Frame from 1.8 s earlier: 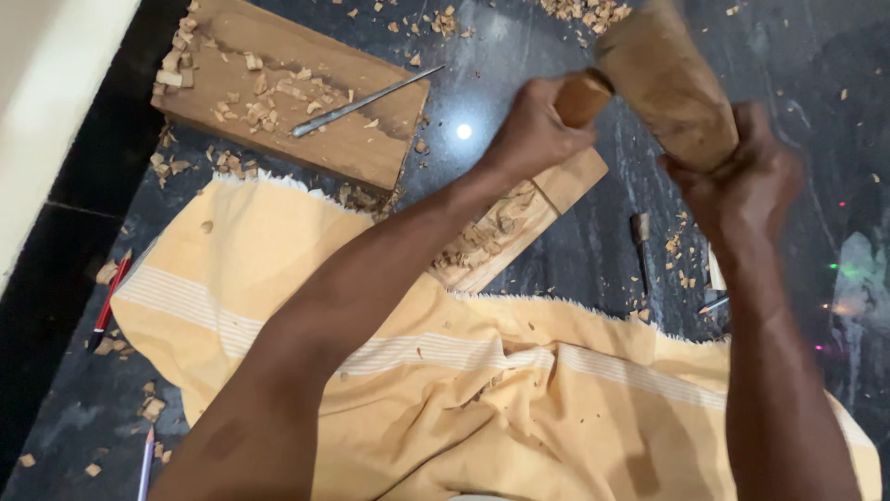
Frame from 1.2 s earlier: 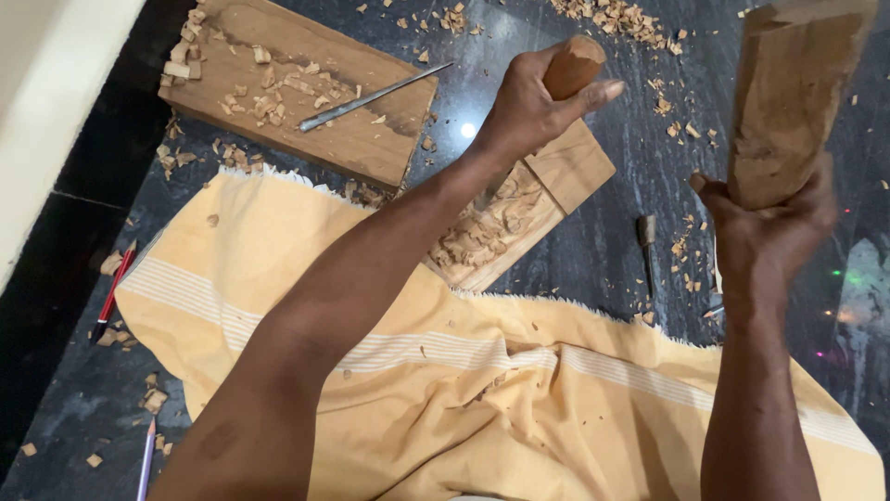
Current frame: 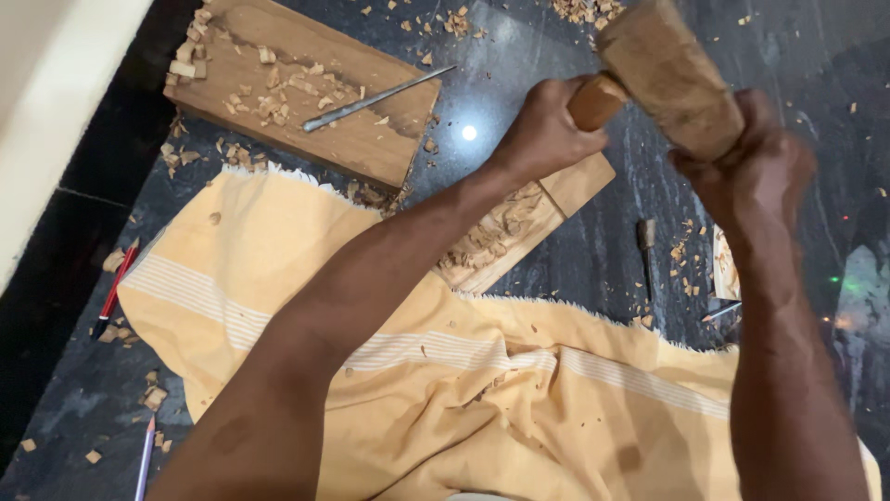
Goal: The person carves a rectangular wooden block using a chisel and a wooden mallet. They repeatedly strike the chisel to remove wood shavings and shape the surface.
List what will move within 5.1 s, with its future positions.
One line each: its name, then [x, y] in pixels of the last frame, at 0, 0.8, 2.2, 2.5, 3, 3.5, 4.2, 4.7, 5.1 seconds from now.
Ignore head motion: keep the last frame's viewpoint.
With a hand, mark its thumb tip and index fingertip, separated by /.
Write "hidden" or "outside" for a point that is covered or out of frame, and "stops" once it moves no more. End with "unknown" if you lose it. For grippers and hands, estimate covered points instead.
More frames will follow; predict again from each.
wooden-handled chisel: [573, 122] [530, 96] [569, 114] [575, 111] [537, 87] [542, 96] [555, 108] [458, 81] [497, 77]
wooden block mallet: [673, 84] [802, 100] [769, 59] [696, 70] [784, 77] [801, 52] [752, 38] [657, 283] [626, 290]
left hand: [605, 129]/[615, 92] [605, 54]/[583, 62] [606, 117]/[616, 69] [603, 121]/[611, 83] [587, 70]/[582, 56] [587, 91]/[582, 79] [592, 118]/[585, 108] [491, 43]/outside [532, 17]/[517, 8]
right hand: [682, 143]/[730, 99] [702, 176]/[772, 138] [681, 134]/[745, 89] [668, 145]/[726, 98] [696, 157]/[765, 129] [697, 134]/[778, 86] [670, 126]/[729, 86] [617, 303]/[616, 316] [601, 299]/[601, 304]

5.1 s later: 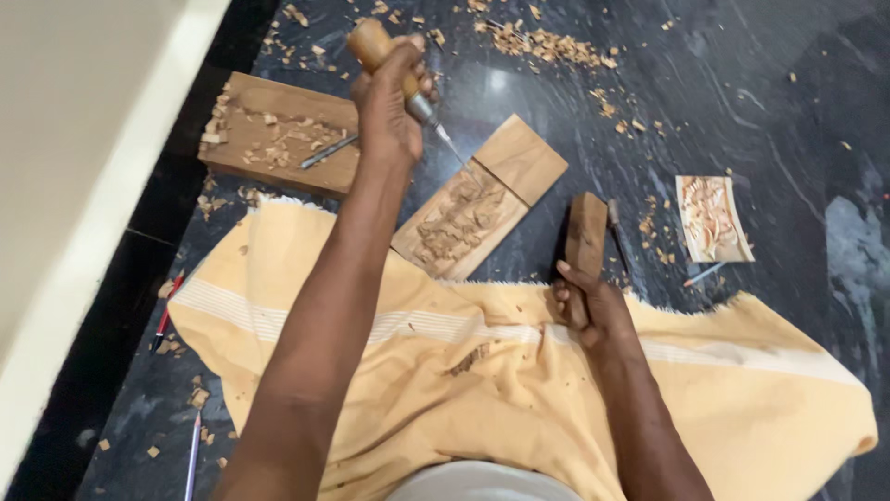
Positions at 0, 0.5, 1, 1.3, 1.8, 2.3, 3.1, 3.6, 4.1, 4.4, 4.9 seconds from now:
wooden-handled chisel: [407, 86] [485, 118] [535, 110] [569, 198] [567, 194] [557, 194] [550, 184] [544, 181] [553, 185] stops
wooden block mallet: [584, 255] [579, 240] [576, 236] [582, 286] [580, 284] [583, 257] [663, 152] [700, 133] [741, 161] [735, 160] [732, 159]
left hand: [418, 39]/[410, 37] [516, 73]/[505, 65] [581, 110]/[561, 48] [641, 181]/[616, 147] [636, 178]/[615, 152] [627, 176]/[605, 150] [583, 172]/[581, 150] [590, 165]/[584, 142] stops
right hand: [562, 266]/[566, 272] [559, 251]/[562, 259] [554, 253]/[558, 256] [576, 256]/[572, 256] [568, 257]/[566, 262] [564, 256]/[560, 268] [636, 201]/[670, 180] [647, 187]/[688, 159] [667, 215]/[705, 199] stops

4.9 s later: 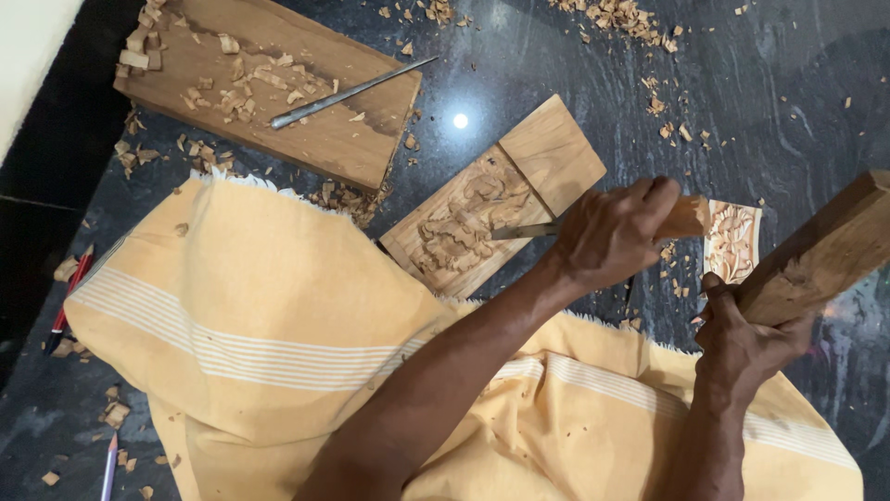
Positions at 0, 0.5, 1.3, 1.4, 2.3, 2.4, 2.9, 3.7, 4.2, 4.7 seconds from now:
wooden-handled chisel: [606, 224] [607, 221] [608, 211] [607, 215] [602, 207] [595, 211] [618, 242] [596, 218] [601, 216] [595, 210]
wooden block mallet: [815, 253] [818, 255] [827, 236] [758, 196] [808, 164] [742, 184] [830, 256] [758, 221] [799, 216] [845, 252]
left hand: [654, 214]/[664, 198] [658, 218]/[666, 194] [660, 217]/[665, 182] [659, 216]/[665, 179] [653, 220]/[655, 171] [649, 215]/[650, 174] [689, 229]/[691, 223] [654, 224]/[652, 192] [657, 218]/[657, 182] [656, 213]/[652, 178]
right hand: [712, 283]/[763, 284] [717, 283]/[755, 285] [740, 239]/[770, 230] [728, 238]/[771, 226] [734, 209]/[790, 182] [742, 204]/[785, 186] [729, 284]/[785, 268] [711, 255]/[772, 240] [720, 245]/[790, 228] [750, 277]/[798, 263]

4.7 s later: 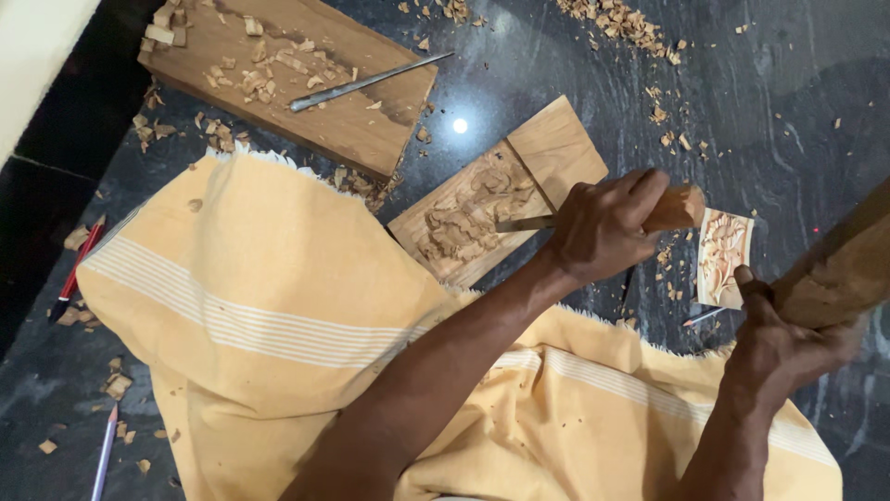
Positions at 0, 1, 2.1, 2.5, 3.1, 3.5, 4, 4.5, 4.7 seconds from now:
wooden-handled chisel: [605, 216] [603, 206] [641, 236] [604, 216] [607, 219] [596, 210] [609, 226] stops
wooden block mallet: [837, 264] [830, 204] [824, 255] [812, 259] [751, 224] [758, 234] [822, 305] [830, 285] [828, 281]
left hand: [662, 221]/[662, 187] [655, 211]/[656, 177] [717, 258]/[708, 204] [671, 230]/[665, 185] [656, 227]/[664, 195] [653, 215]/[651, 184] [690, 243]/[677, 220] [664, 239]/[661, 212] [664, 240]/[664, 213]
right hand: [748, 286]/[794, 273] [737, 225]/[772, 228] [715, 277]/[763, 266] [710, 288]/[767, 281] [718, 254]/[767, 246] [701, 257]/[744, 257] [731, 297]/[773, 306] [724, 298]/[768, 301] [721, 287]/[763, 295]

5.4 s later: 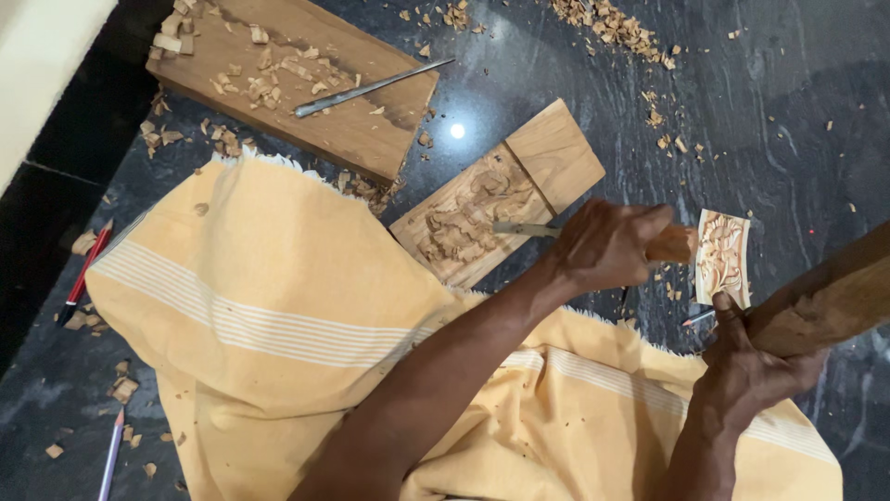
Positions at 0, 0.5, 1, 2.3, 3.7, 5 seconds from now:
wooden-handled chisel: [601, 237] [601, 232] [593, 223] [463, 77] [699, 305] [697, 302]
wooden block mallet: [820, 299] [781, 272] [728, 240] [602, 259] [660, 311] [660, 311]
carved wooden block: [496, 196] [496, 196] [496, 196] [496, 196] [590, 158] [580, 96]
left hand: [654, 246]/[656, 233] [640, 239]/[653, 223] [642, 223]/[650, 210] [507, 19]/[498, 4] [542, 143]/[570, 177] [499, 153]/[499, 128]
right hand: [719, 304]/[776, 303] [671, 290]/[733, 273] [672, 277]/[724, 258] [572, 296]/[602, 270] [668, 308]/[662, 312] [668, 302]/[667, 312]

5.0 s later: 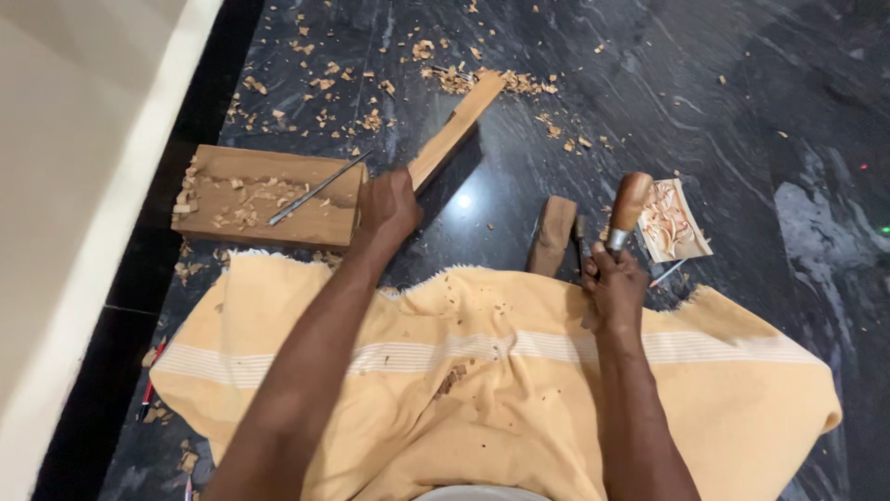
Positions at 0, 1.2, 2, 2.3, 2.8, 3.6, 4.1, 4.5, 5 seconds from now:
wooden-handled chisel: [617, 237] [565, 273] [582, 270] [591, 280] [630, 218] [533, 196] stops
wooden block mallet: [551, 241] [551, 241] [551, 241] [551, 241] [551, 241] [551, 241] [551, 241] [588, 283] [579, 291]
carved wooden block: [445, 139] [445, 156] [462, 193] [464, 255] [446, 257] stops
thin all-metal chisel: [318, 188] [318, 188] [318, 188] [318, 188] [318, 188] [390, 155] [383, 154] [375, 153] [362, 151]
left hand: [411, 200]/[404, 185] [463, 207]/[458, 125] [479, 234]/[475, 173] [479, 298]/[483, 233] [365, 143]/[334, 105] [382, 165]/[384, 160] [365, 132]/[364, 133] [369, 120]/[373, 112] [373, 157]/[381, 139]
right hand: [595, 248]/[600, 257] [554, 288]/[546, 293] [571, 283]/[557, 297] [576, 292]/[563, 303] [612, 231]/[600, 244] [540, 203]/[544, 188] [578, 235]/[592, 214] [585, 279]/[615, 284] [573, 290]/[601, 286]

